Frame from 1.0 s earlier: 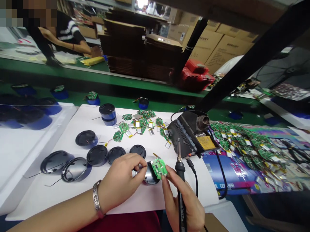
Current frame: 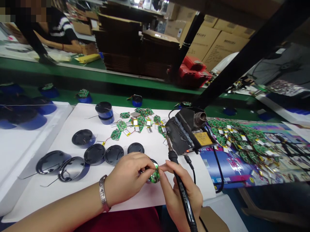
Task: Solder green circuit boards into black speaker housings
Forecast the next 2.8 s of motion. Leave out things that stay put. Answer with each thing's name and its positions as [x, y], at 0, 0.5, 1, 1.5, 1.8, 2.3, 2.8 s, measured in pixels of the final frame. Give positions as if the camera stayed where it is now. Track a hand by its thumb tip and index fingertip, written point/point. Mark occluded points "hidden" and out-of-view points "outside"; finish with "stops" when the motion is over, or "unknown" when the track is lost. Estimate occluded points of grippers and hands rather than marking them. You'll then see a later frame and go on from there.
black soldering iron: [178, 174] [181, 172] [177, 171] [177, 172] [178, 172] [178, 174] [176, 183]
right hand: [163, 172]/[167, 164] [165, 169]/[170, 159] [161, 167]/[166, 157] [161, 168]/[166, 157] [161, 168]/[166, 157] [161, 169]/[167, 158] [165, 181]/[165, 170]

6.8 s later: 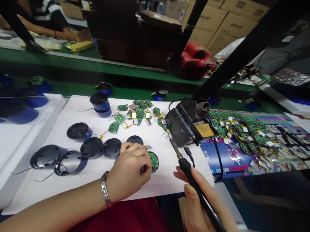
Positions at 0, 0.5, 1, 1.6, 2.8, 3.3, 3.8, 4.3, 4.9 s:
black soldering iron: [194, 181] [168, 177] [170, 179] [169, 181] [199, 185] [196, 184] [195, 183] [189, 193] [190, 193]
left hand: [147, 165]/[150, 173] [148, 164]/[149, 172] [149, 165]/[151, 173] [146, 166]/[148, 173] [144, 171]/[145, 177] stops
right hand: [188, 184]/[193, 172] [159, 172]/[156, 166] [161, 173]/[158, 167] [160, 177]/[156, 169] [191, 179]/[197, 183] [186, 178]/[193, 181] [183, 177]/[193, 183] [182, 188]/[189, 194] [184, 189]/[190, 196]

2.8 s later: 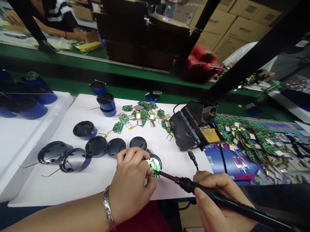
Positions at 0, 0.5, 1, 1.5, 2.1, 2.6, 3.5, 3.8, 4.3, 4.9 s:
black soldering iron: [206, 192] [202, 190] [201, 189] [195, 200] [196, 200] [188, 180] [178, 180] [179, 166] [176, 161] [172, 127]
green circuit board: [155, 166] [155, 165] [155, 165] [156, 165] [156, 165] [156, 167] [157, 170] [154, 124] [116, 83] [108, 78]
round black speaker housing: [154, 164] [154, 164] [154, 164] [155, 165] [154, 164] [154, 165] [155, 167] [149, 126] [113, 87] [87, 76]
left hand: [148, 173]/[148, 179] [146, 173]/[148, 180] [146, 172]/[148, 180] [147, 173]/[148, 180] [146, 172]/[148, 180] [147, 173]/[149, 180] [154, 170]/[155, 166] [147, 130]/[153, 121] [120, 81]/[118, 76] [118, 90]/[115, 86]
right hand: [196, 185]/[203, 190] [191, 183]/[199, 188] [188, 183]/[199, 189] [187, 194]/[196, 200] [190, 195]/[196, 203] [180, 182]/[181, 169] [171, 179]/[168, 168] [171, 164]/[170, 155] [169, 163]/[169, 154] [165, 120]/[166, 118]

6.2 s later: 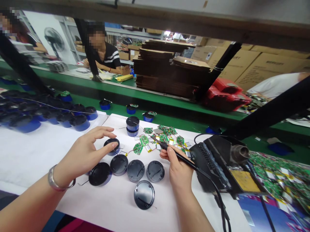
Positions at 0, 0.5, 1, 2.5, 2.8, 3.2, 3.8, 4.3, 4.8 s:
black soldering iron: [175, 153] [175, 153] [181, 155] [204, 196] [203, 201] [234, 219] [219, 231] [189, 227] [194, 222]
green circuit board: hidden hidden hidden [176, 171] [175, 173] [194, 185] [185, 198] [167, 202] [169, 206]
round black speaker housing: [144, 195] [144, 195] [144, 195] [144, 195] [144, 195] [145, 195] [164, 202] [162, 200] [162, 199]
left hand: [117, 143]/[114, 139] [116, 143]/[114, 140] [127, 148]/[125, 144] [176, 168]/[169, 166] [176, 172]/[167, 170] [146, 212]/[148, 189] [163, 208]/[164, 219] [165, 203]/[169, 207] [168, 205]/[172, 212]
right hand: [170, 146]/[167, 145] [171, 146]/[168, 146] [176, 148]/[174, 144] [181, 185]/[192, 178] [179, 187]/[189, 182] [204, 203]/[219, 200] [196, 220]/[193, 207] [173, 219]/[174, 208] [177, 215]/[180, 205]

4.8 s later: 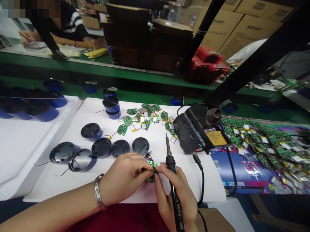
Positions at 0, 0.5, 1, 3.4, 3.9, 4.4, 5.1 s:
black soldering iron: [173, 178] [173, 175] [173, 176] hidden hidden hidden [167, 183]
left hand: [152, 170]/[156, 175] [152, 170]/[156, 176] [152, 171]/[155, 174] [141, 172]/[143, 181] [143, 172]/[144, 181] [142, 174]/[145, 182] [144, 171]/[145, 179]

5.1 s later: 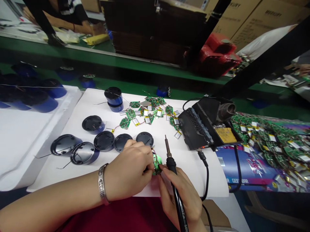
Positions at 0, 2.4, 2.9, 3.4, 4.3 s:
left hand: [148, 167]/[149, 175] [141, 168]/[145, 176] [141, 168]/[145, 175] [141, 168]/[145, 176] [144, 168]/[147, 176]

